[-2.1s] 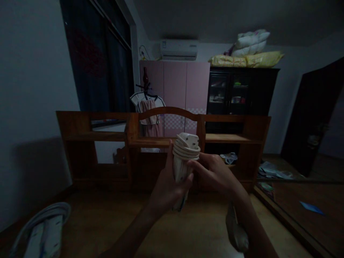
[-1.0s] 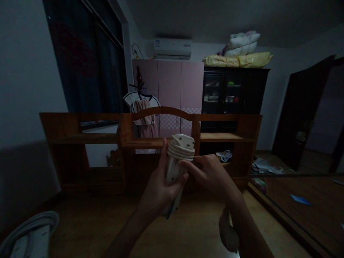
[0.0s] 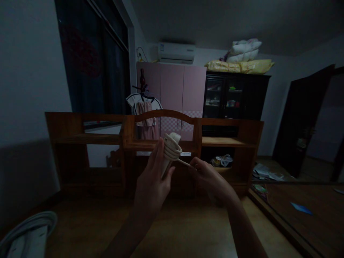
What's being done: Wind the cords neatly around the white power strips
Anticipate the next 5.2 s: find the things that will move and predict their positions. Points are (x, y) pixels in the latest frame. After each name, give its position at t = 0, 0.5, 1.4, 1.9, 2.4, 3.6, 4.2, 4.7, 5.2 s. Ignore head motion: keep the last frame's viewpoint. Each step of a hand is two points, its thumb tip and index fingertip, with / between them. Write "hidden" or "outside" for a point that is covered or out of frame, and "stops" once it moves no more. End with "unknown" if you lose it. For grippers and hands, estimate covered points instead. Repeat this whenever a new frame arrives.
cream-white power strip with red switch: (168, 158) (168, 154) (201, 201) (216, 214) (213, 203) (183, 183) (180, 182) (173, 186) (175, 189)
left hand: (172, 167)/(162, 140) (164, 170)/(169, 147) (187, 217)/(202, 185) (198, 219)/(215, 208) (204, 213)/(212, 182) (193, 191)/(186, 161) (187, 175)/(183, 161) (169, 161)/(181, 171) (170, 158)/(185, 173)
right hand: (191, 169)/(189, 172) (198, 177)/(197, 182) (201, 170)/(199, 161) (200, 175)/(205, 174) (205, 166)/(211, 175) (194, 177)/(198, 143) (189, 183)/(191, 145) (193, 169)/(194, 160) (192, 167)/(193, 167)

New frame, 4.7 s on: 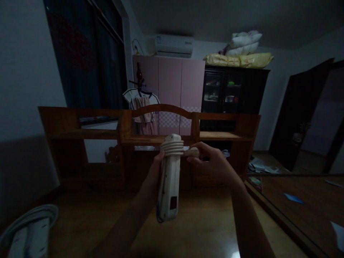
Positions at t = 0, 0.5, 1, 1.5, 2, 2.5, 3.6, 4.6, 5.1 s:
cream-white power strip with red switch: (170, 177) (172, 179) (171, 181) (170, 175) (169, 169) (179, 177) (249, 215) stops
white power strip with grey-white cord: (30, 237) (30, 237) (30, 237) (30, 237) (30, 237) (30, 237) (30, 237) (30, 237) (63, 225)
left hand: (167, 153)/(178, 163) (167, 150)/(182, 165) (174, 159)/(179, 164) (180, 161)/(178, 152) (178, 161)/(171, 148) (187, 166)/(180, 154) (252, 195)/(227, 181) (135, 173)/(134, 169) unknown
right hand: (189, 160)/(190, 152) (188, 158)/(190, 158) (188, 162)/(190, 160) (187, 164)/(182, 156) (186, 163)/(179, 156) (193, 167)/(189, 160) (252, 203)/(247, 198) (255, 197)/(249, 191) unknown

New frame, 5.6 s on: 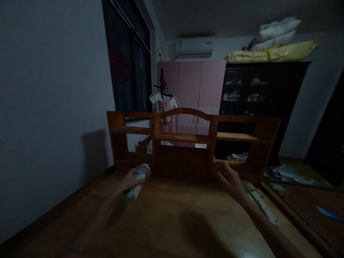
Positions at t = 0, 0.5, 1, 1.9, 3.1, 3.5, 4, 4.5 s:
white power strip with grey-white cord: (136, 183) (190, 167) (206, 172) (207, 179) (210, 174) (208, 173) (210, 166) (210, 180)
left hand: (144, 178)/(141, 170) (196, 170)/(188, 153) (200, 171)/(202, 160) (184, 158)/(184, 158) unknown
right hand: (224, 172)/(222, 168) (188, 160)/(195, 148) (203, 166)/(202, 151) (202, 181)/(202, 171) (206, 176)/(209, 173) (205, 178)/(208, 175) (207, 171)/(209, 164) (203, 176)/(205, 177)

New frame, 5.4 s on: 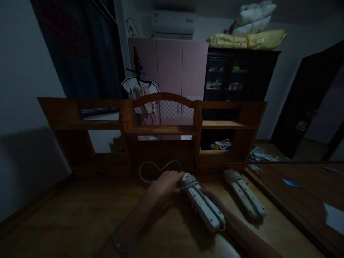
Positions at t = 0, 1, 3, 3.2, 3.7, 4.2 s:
white power strip with grey-white cord: (202, 203) (198, 200) (199, 201) (198, 202) (198, 204) (203, 194)
left hand: (181, 191)/(184, 181) (153, 169)/(153, 169) (180, 185)/(180, 188) (180, 175)/(178, 179) (167, 164)/(168, 166) (164, 166)/(163, 171)

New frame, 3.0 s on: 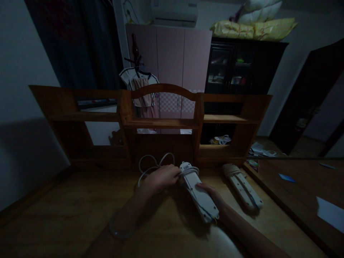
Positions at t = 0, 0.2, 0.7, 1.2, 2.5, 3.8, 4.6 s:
white power strip with grey-white cord: (198, 193) (198, 194) (197, 196) (203, 186) (199, 193) (198, 194) (197, 196)
left hand: (180, 177)/(179, 181) (180, 168)/(178, 172) (167, 157)/(168, 159) (164, 158)/(163, 164) (169, 162)/(164, 163) (159, 141)/(154, 147) (165, 141)/(162, 147)

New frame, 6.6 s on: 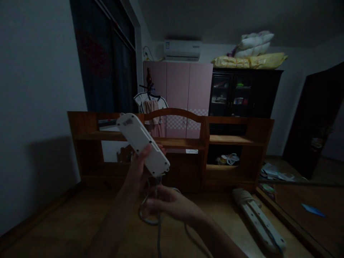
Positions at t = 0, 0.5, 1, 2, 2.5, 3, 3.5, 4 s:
white power strip with grey-white cord: (143, 145) (151, 161) (170, 179) (184, 212) (184, 201) (177, 204) (170, 188) (174, 200)
left hand: (151, 147)/(157, 145) (160, 157)/(157, 150) (177, 170)/(176, 161) (199, 201)/(205, 184) (193, 174)/(201, 178) (187, 164)/(200, 173) (185, 165)/(185, 164) (183, 164)/(196, 175)
right hand: (150, 200)/(145, 193) (194, 186)/(194, 190) (209, 176)/(206, 172) (211, 173)/(216, 168) (200, 160)/(197, 169) (191, 177)/(192, 183) (191, 170)/(191, 174) (191, 179)/(188, 181)

